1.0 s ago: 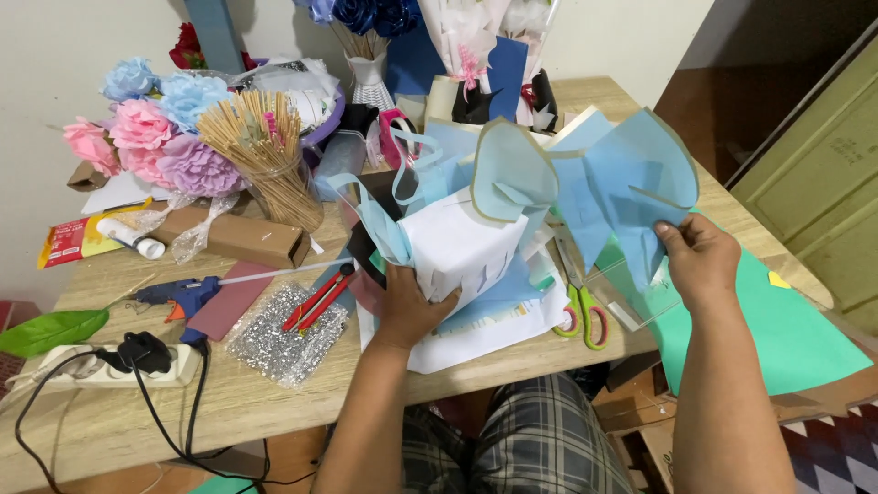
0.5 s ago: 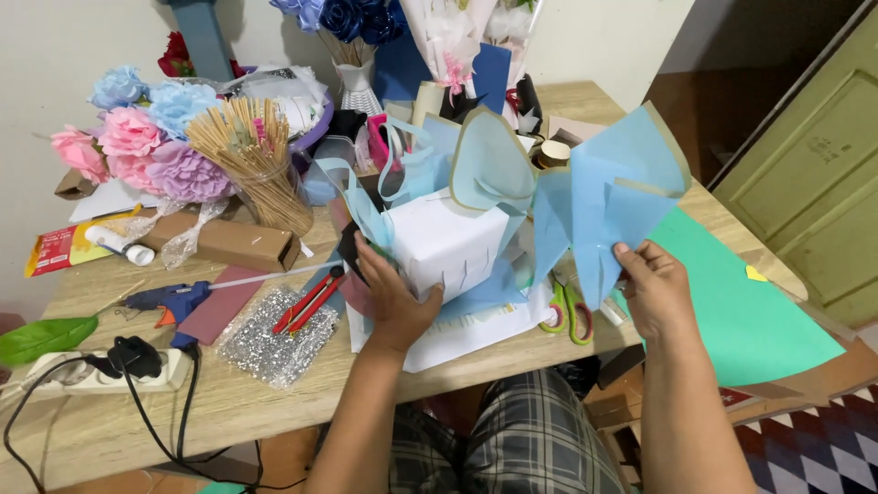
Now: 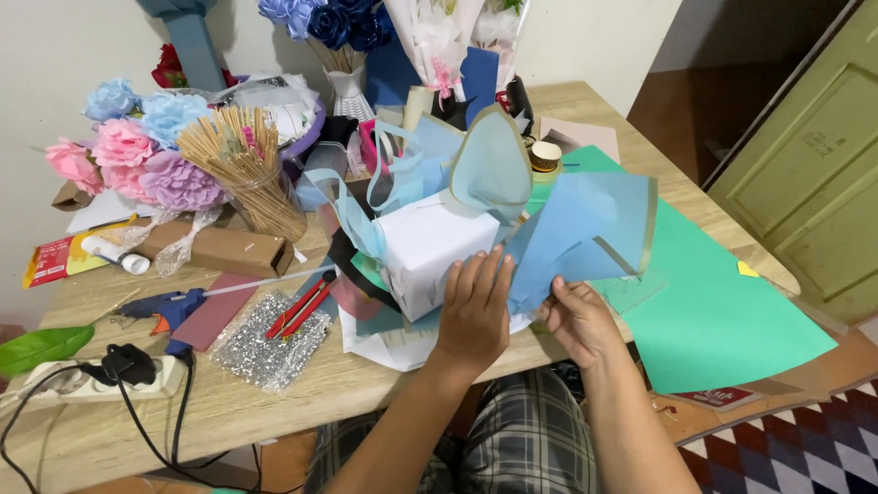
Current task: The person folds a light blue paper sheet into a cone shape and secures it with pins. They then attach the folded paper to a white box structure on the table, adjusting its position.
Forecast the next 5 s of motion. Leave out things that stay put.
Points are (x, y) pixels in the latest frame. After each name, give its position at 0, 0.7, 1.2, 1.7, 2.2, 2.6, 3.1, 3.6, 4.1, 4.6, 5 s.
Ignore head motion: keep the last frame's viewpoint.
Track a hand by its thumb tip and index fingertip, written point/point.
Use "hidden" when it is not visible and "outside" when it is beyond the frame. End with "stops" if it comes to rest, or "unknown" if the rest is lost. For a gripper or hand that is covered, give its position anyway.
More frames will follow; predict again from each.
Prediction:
folded light blue gold-edged paper: (593, 231) (569, 282) (591, 287) (582, 302) (590, 299) (586, 294) (540, 279) (550, 274) (557, 277) (555, 291) (602, 327)
folded light blue gold-edged paper: (527, 243) (532, 250) (545, 250) (553, 254) (553, 253) (550, 257) (554, 232) (557, 228) (551, 228) (545, 235) (542, 252)
left hand: (495, 295)/(512, 257) (501, 275)/(509, 276) (501, 277)/(509, 279) (497, 286)/(504, 289) (494, 290)/(503, 296) (499, 292)/(505, 293) (487, 285)/(493, 291) (499, 297)/(505, 285) (503, 280)/(502, 291) (494, 281)/(498, 287) (496, 289)/(499, 283)
right hand: (552, 279)/(550, 287) (542, 346)/(535, 324) (542, 288)/(537, 300) (544, 304)/(535, 314) (551, 317)/(544, 325) (527, 313)/(516, 313) (529, 311)/(521, 321) (534, 312)/(527, 315) (534, 311)/(529, 322) (543, 323)/(539, 334) (597, 356)/(583, 360)

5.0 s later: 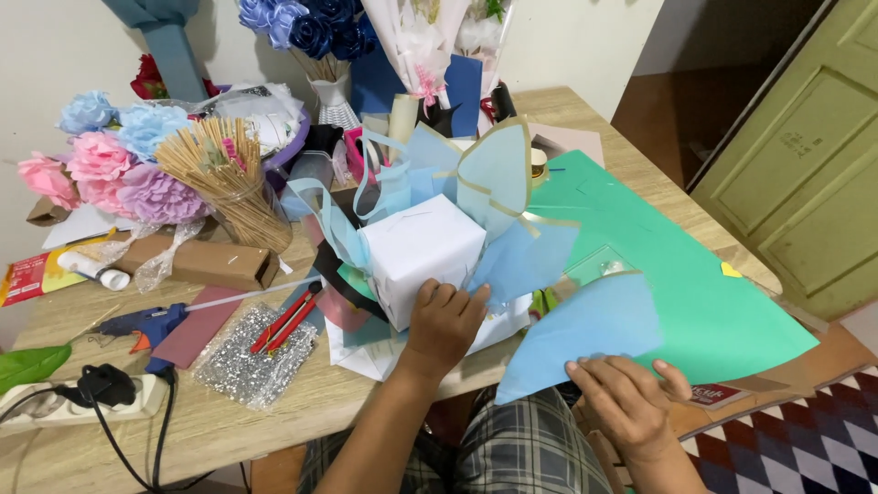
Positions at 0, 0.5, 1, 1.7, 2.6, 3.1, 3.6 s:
folded light blue gold-edged paper: (587, 332) (600, 344) (501, 430) (497, 471) (454, 402) (438, 380) (465, 378)
left hand: (482, 296)/(485, 290) (478, 353)/(457, 304) (510, 461)/(494, 349) (475, 474)/(516, 400) (436, 385)/(440, 348) (397, 358)/(396, 336) (442, 367)/(443, 342)
right hand: (583, 361)/(569, 366) (630, 367)/(641, 377) (518, 434)/(525, 427) (518, 419)/(503, 412) (617, 272)/(623, 277) (628, 280)/(629, 274) (516, 417)/(524, 404)

